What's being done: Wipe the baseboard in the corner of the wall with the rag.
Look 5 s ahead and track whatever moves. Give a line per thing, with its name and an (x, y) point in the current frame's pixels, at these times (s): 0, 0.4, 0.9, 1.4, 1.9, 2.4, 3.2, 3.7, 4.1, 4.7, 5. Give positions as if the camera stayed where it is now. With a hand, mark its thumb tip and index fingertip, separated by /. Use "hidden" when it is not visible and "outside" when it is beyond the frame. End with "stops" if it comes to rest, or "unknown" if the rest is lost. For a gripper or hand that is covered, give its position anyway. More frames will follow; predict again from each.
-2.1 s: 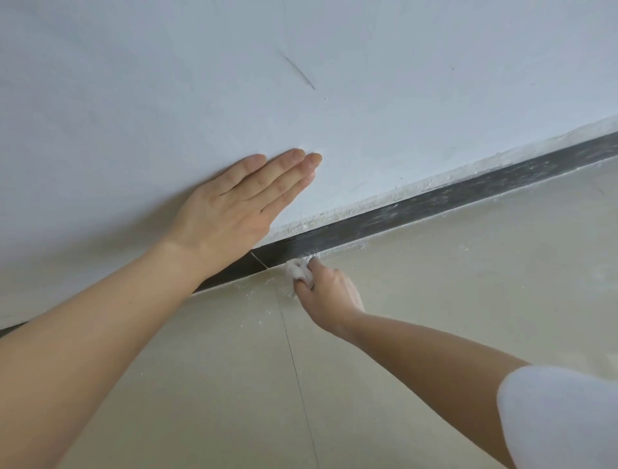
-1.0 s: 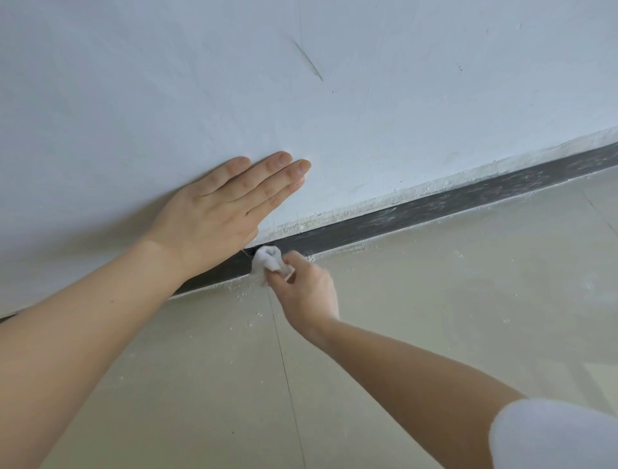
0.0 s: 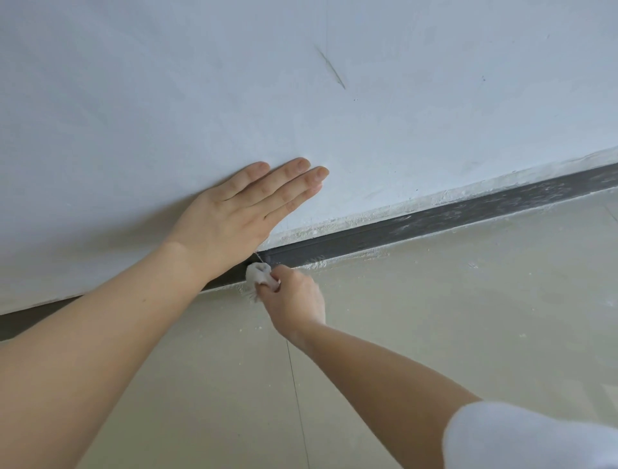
crumpled white rag: (259, 276) (358, 250) (410, 259) (453, 227) (381, 245) (489, 222) (505, 209) (443, 225) (552, 204) (459, 230) (534, 233)
left hand: (260, 200)/(318, 178) (271, 204)/(323, 177) (353, 182)/(412, 141) (370, 188)/(412, 145) (363, 193)/(402, 156) (364, 191)/(404, 154) (359, 189)/(406, 152) (404, 202)/(457, 158) (420, 195)/(467, 149) (414, 195)/(463, 150) (413, 193)/(463, 150)
right hand: (264, 276)/(275, 290) (364, 251)/(373, 262) (413, 249)/(430, 261) (462, 227)/(467, 233) (383, 243)/(403, 260) (490, 220)/(510, 239) (510, 209)/(530, 226) (448, 219)/(467, 236) (559, 203)/(574, 226) (470, 226)/(470, 242) (541, 221)/(555, 240)

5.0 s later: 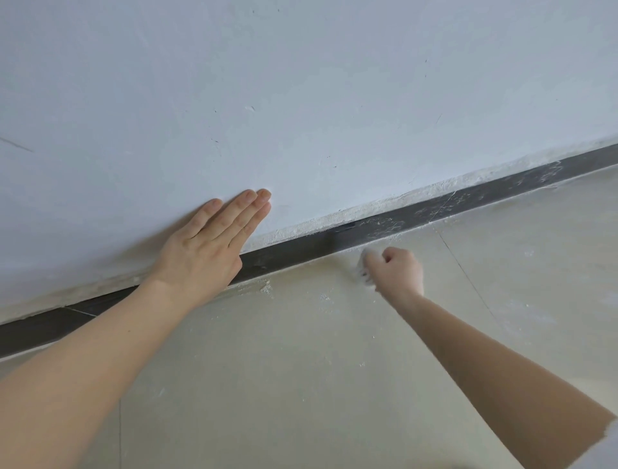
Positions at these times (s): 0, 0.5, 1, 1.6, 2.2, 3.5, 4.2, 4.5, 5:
crumpled white rag: (366, 265) (279, 258) (335, 255) (403, 223) (289, 274) (389, 239) (397, 236) (398, 228) (477, 210)
left hand: (233, 236)/(266, 195) (228, 237)/(266, 198) (231, 237)/(265, 198) (242, 242)/(263, 198) (245, 249)/(267, 198) (337, 211)/(379, 173) (353, 209)/(394, 171) stops
right hand: (372, 253)/(380, 271) (280, 251)/(296, 264) (337, 255)/(351, 266) (412, 221)/(419, 239) (301, 268)/(299, 280) (398, 234)/(395, 240) (405, 229)/(403, 241) (392, 230)/(405, 233) (474, 209)/(483, 210)

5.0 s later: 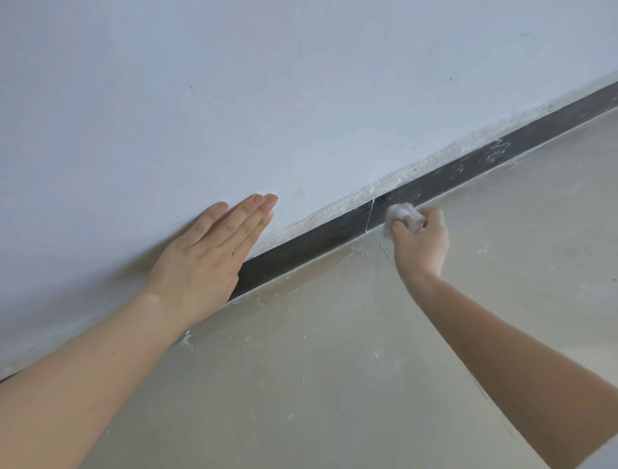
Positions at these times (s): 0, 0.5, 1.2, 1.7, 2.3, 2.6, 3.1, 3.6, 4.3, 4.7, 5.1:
crumpled white rag: (403, 217) (243, 294) (392, 215) (345, 228) (397, 233) (397, 214) (412, 202) (501, 181) outside (451, 209) (432, 189)
left hand: (231, 249)/(268, 202) (231, 252)/(268, 204) (226, 245)/(266, 199) (317, 211)/(358, 161) (340, 199)/(374, 149) (361, 174)/(398, 124) (361, 169)/(416, 114) (377, 170)/(430, 125) (454, 122)/(509, 66) (423, 141)/(458, 120) (421, 133)/(453, 109)
right hand: (399, 215)/(410, 216) (237, 294)/(249, 300) (390, 215)/(401, 218) (342, 224)/(351, 234) (388, 229)/(399, 237) (399, 217)/(405, 219) (414, 207)/(419, 209) (505, 182)/(515, 184) outside (448, 203)/(455, 204) (428, 186)/(450, 195)

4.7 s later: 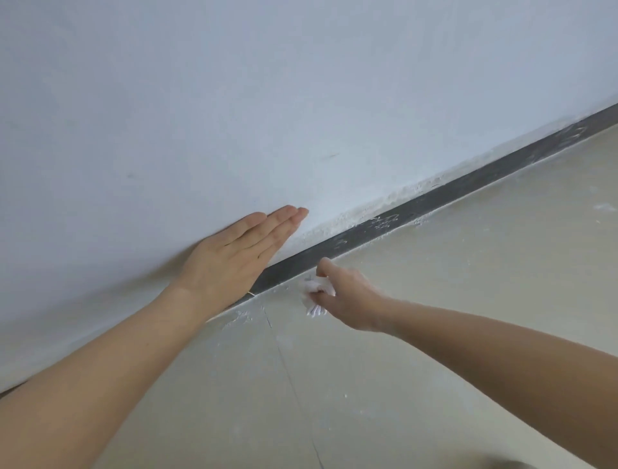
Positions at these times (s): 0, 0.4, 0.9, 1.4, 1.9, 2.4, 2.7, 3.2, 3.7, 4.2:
crumpled white rag: (317, 293) (296, 272) (391, 233) (332, 259) (412, 233) (380, 228) (451, 208) (353, 249) (422, 223) (407, 216)
left hand: (253, 245)/(299, 219) (245, 241)/(287, 211) (251, 239)/(291, 211) (254, 243)/(297, 214) (283, 245)/(309, 205) (316, 230)/(347, 185) (316, 229)/(346, 186) (313, 227)/(346, 186) stops
right hand: (313, 287)/(324, 285) (293, 268)/(314, 279) (392, 235)/(406, 249) (336, 256)/(342, 268) (415, 226)/(429, 244) (380, 223)/(396, 237) (458, 204)/(463, 221) (355, 253)/(363, 261) (422, 220)/(433, 237) (409, 212)/(428, 227)

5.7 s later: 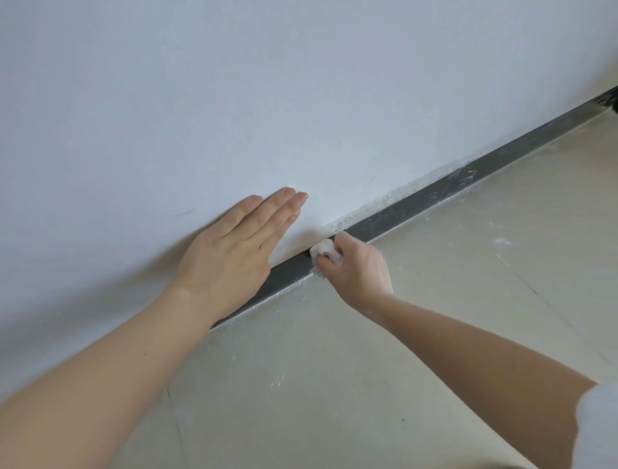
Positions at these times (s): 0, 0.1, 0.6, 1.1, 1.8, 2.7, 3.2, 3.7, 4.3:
crumpled white rag: (324, 254) (346, 241) (349, 253) (431, 207) (416, 218) (358, 240) (394, 226) (413, 205) (412, 209)
left hand: (267, 242)/(299, 199) (263, 239)/(300, 196) (314, 230)/(346, 187) (316, 220)/(349, 183) (319, 223)/(350, 183) (319, 223)/(350, 182) (320, 223)/(349, 182) (318, 222)/(349, 182) (410, 182)/(442, 140)
right hand: (323, 251)/(342, 262) (345, 240)/(363, 250) (348, 251)/(369, 265) (435, 205)/(444, 217) (426, 212)/(431, 223) (356, 240)/(378, 254) (396, 229)/(415, 244) (414, 203)/(430, 214) (413, 209)/(427, 224)

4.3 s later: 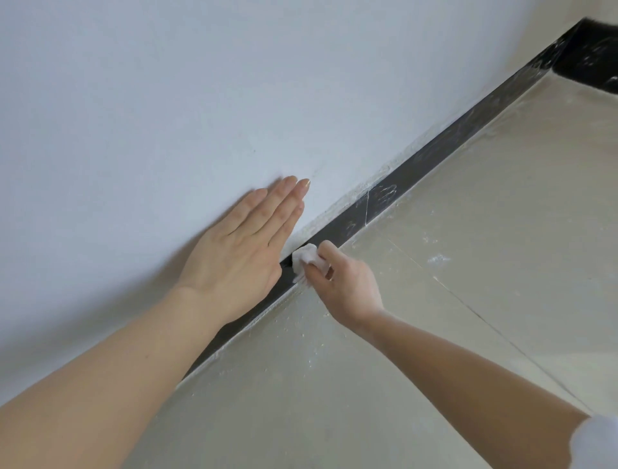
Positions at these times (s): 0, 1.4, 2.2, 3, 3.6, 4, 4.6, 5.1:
crumpled white rag: (307, 260) (408, 211) (560, 75) (360, 219) (368, 225) (408, 181) (408, 189) (417, 170)
left hand: (279, 242)/(302, 189) (312, 211)/(341, 159) (366, 162)/(373, 126) unknown
right hand: (310, 259)/(326, 275) (414, 211)/(431, 211) (554, 65)/(603, 49) (359, 228)/(384, 222) (368, 229)/(393, 229) (413, 178)/(427, 183) (412, 187)/(427, 188) (421, 172)/(437, 178)

